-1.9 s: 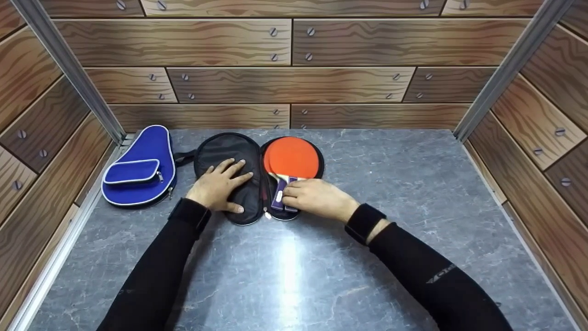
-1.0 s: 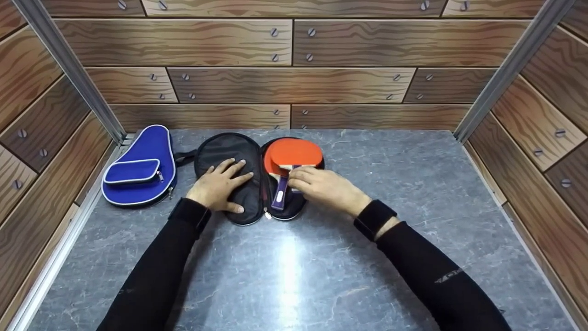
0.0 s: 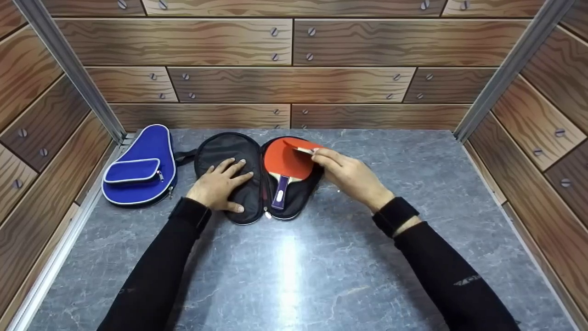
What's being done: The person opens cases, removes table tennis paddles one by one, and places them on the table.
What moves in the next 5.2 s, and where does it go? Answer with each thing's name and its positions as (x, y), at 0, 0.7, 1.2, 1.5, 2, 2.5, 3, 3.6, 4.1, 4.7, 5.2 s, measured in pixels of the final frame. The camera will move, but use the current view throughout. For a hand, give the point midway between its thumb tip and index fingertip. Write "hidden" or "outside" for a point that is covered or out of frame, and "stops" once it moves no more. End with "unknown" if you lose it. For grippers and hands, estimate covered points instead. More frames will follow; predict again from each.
red table tennis paddle: (306, 147) (329, 138) (358, 132) (374, 134) (390, 137) (405, 137) (414, 137) (422, 138) (430, 144) (433, 146) (433, 149)
right hand: (327, 169) (358, 158) (387, 152) (401, 151) (416, 152) (430, 152) (438, 152) (442, 155) (445, 166) (448, 172) (448, 177)

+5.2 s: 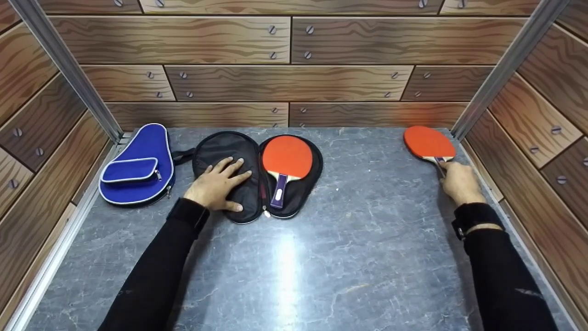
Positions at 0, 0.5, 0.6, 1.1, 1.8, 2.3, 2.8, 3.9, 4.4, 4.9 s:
right hand: (446, 175) (436, 168) (430, 163) (391, 158) (342, 165) (318, 176) (300, 190) (286, 206) (289, 209) (296, 193)

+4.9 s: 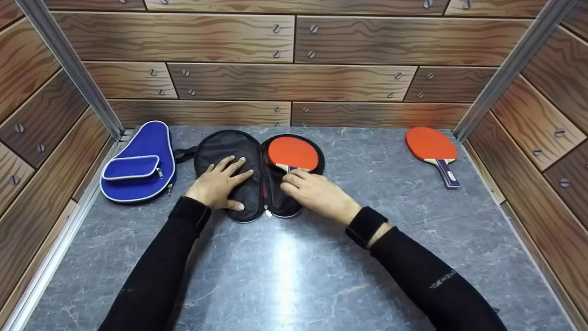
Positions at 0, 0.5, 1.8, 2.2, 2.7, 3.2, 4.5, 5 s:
red table tennis paddle: (293, 156) (296, 150) (321, 131) (346, 127) (366, 128) (376, 132) (385, 144) (386, 147)
right hand: (298, 192) (305, 176) (353, 152) (373, 146) (392, 146) (400, 149) (394, 174) (394, 179)

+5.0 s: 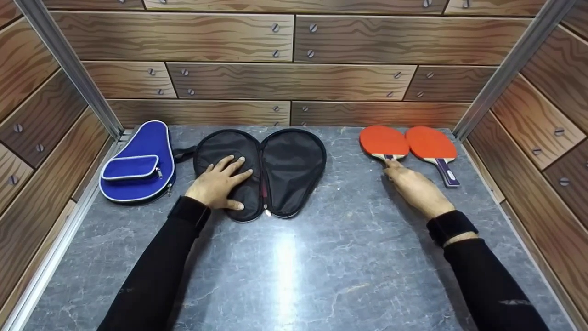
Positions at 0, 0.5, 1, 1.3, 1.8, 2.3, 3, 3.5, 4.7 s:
maroon paddle case with black lining: (261, 173) (261, 173) (261, 173) (261, 173) (262, 174) (263, 173) (266, 171) (267, 175) (276, 183)
right hand: (393, 179) (393, 183) (359, 179) (336, 182) (319, 196) (319, 202) (318, 202) (316, 206) (311, 215)

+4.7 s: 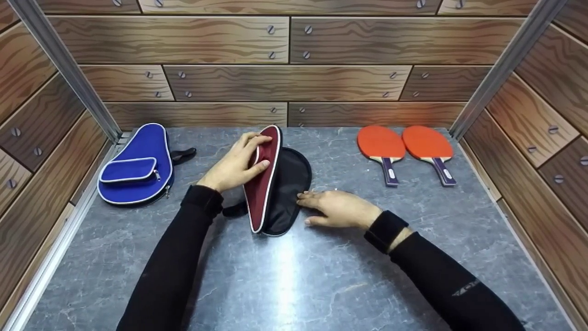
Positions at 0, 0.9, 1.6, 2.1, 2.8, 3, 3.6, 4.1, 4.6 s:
maroon paddle case with black lining: (274, 184) (276, 194) (277, 199) (276, 199) (294, 200) (303, 197) (328, 169) (329, 158) (330, 157)
left hand: (280, 156) (300, 172) (304, 181) (292, 180) (295, 184) (295, 184) (292, 185) (292, 184) (271, 174)
right hand: (309, 216) (325, 204) (317, 207) (294, 222) (306, 222) (315, 220) (334, 192) (337, 178) (331, 177)

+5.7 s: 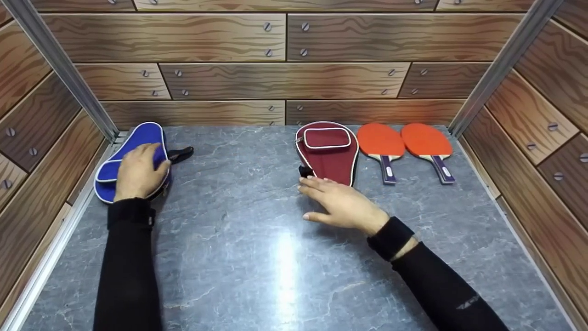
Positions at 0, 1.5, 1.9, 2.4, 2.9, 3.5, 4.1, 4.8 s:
blue paddle case: (136, 165) (156, 166) (171, 166) (189, 167) (203, 170) (215, 174) (224, 180) (247, 193)
left hand: (177, 158) (172, 163) (186, 163) (203, 165) (217, 169) (229, 175) (238, 181) (265, 194)

